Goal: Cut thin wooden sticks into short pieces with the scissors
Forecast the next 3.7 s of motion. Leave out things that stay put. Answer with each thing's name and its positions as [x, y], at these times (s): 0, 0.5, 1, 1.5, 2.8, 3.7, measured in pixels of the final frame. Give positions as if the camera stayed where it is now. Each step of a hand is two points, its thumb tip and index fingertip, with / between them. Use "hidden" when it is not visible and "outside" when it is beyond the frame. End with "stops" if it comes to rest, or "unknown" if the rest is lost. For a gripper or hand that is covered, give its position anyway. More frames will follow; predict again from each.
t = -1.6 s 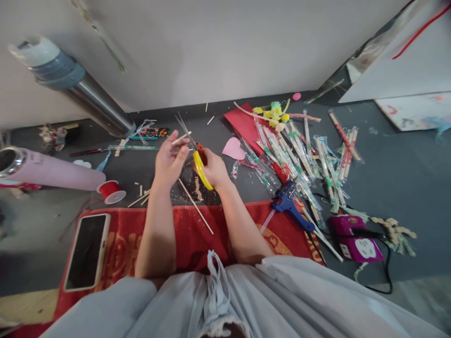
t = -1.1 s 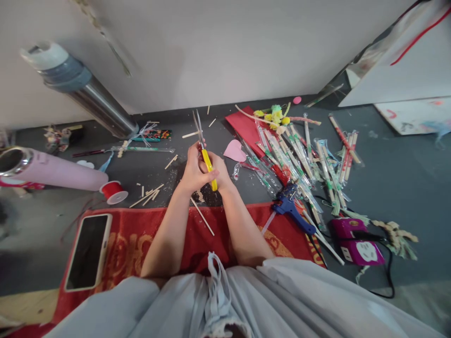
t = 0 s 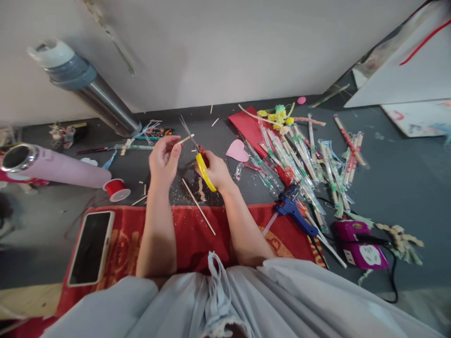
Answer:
short thin wooden stick: [185, 139] [179, 147] [171, 146] [175, 158] [176, 144] [179, 144]
left hand: [180, 144]/[179, 139] [179, 146]/[183, 154] [172, 143]/[177, 150] [175, 159]/[174, 164] [177, 144]/[181, 149] [178, 143]/[183, 150]

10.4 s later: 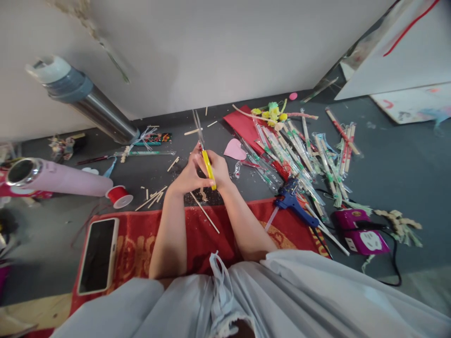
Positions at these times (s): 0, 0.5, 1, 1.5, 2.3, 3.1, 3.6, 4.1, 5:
scissors with yellow and red handles: [204, 149] [207, 148] [197, 155] [192, 159] [192, 160] [206, 148] [206, 149] [197, 154] [194, 159]
short thin wooden stick: [193, 131] [198, 128] [182, 139] [175, 150] [176, 150] [196, 130] [197, 129] [184, 139] [175, 153]
left hand: [211, 186]/[206, 144] [217, 183]/[206, 144] [185, 151]/[176, 134] [175, 149]/[175, 152] [177, 150]/[178, 153] [216, 185]/[207, 142] [215, 185]/[206, 145] [188, 153]/[181, 137] [177, 152]/[180, 158]
right hand: [193, 155]/[200, 163] [196, 152]/[202, 164] [188, 161]/[198, 162] [185, 168]/[195, 160] [184, 168]/[194, 161] [195, 151]/[201, 163] [194, 151]/[202, 164] [188, 160]/[199, 162] [185, 171]/[195, 156]

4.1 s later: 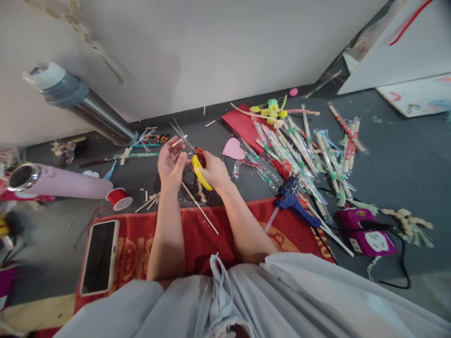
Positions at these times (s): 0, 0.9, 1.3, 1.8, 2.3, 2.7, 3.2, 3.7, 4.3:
short thin wooden stick: [180, 141] [172, 155] [172, 155] [172, 154] [188, 137] [190, 136] [189, 137] [187, 137] [180, 143]
left hand: [184, 155]/[177, 138] [174, 154]/[177, 160] [176, 153]/[178, 161] [175, 153]/[178, 166] [204, 176]/[197, 141] [213, 184]/[202, 142] [211, 180]/[201, 144] [210, 180]/[200, 142] [172, 150]/[171, 142]
right hand: [185, 162]/[197, 163] [182, 172]/[193, 157] [182, 173]/[194, 158] [183, 169]/[195, 161] [190, 157]/[196, 163] [191, 156]/[198, 165] [191, 157]/[197, 165] [189, 156]/[196, 163] [186, 160]/[198, 161]

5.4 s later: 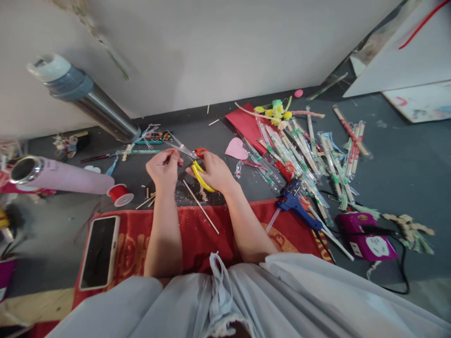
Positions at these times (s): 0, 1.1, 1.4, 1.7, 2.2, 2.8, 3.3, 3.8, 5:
left hand: [179, 148]/[179, 153] [177, 148]/[187, 147] [176, 150]/[188, 150] [176, 149]/[187, 148] [176, 148]/[182, 154] [178, 149]/[181, 159] [179, 148]/[181, 160] [178, 154]/[177, 166] [180, 158]/[171, 169]

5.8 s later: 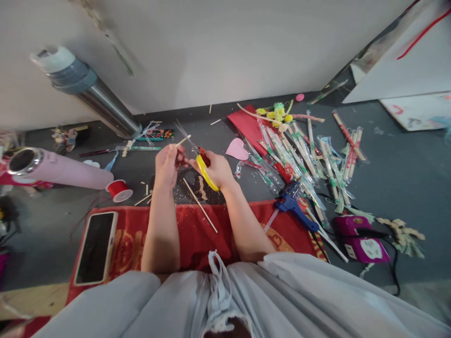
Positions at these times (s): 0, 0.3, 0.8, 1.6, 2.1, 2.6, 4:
scissors with yellow and red handles: [198, 154] [205, 149] [206, 149] [208, 148] [207, 149] [200, 153] [197, 156]
short thin wooden stick: [183, 141] [194, 131] [196, 130] [199, 129] [198, 131] [185, 139] [179, 150]
left hand: [174, 144]/[182, 151] [211, 174]/[205, 139] [219, 184]/[208, 138] [220, 180]/[210, 143] [220, 181]/[209, 144] [190, 148]/[182, 136] [184, 147]/[182, 158]
right hand: [188, 161]/[199, 163] [195, 153]/[201, 161] [197, 153]/[203, 156] [199, 150]/[202, 160] [199, 151]/[203, 159] [192, 158]/[201, 154] [189, 167]/[200, 154]

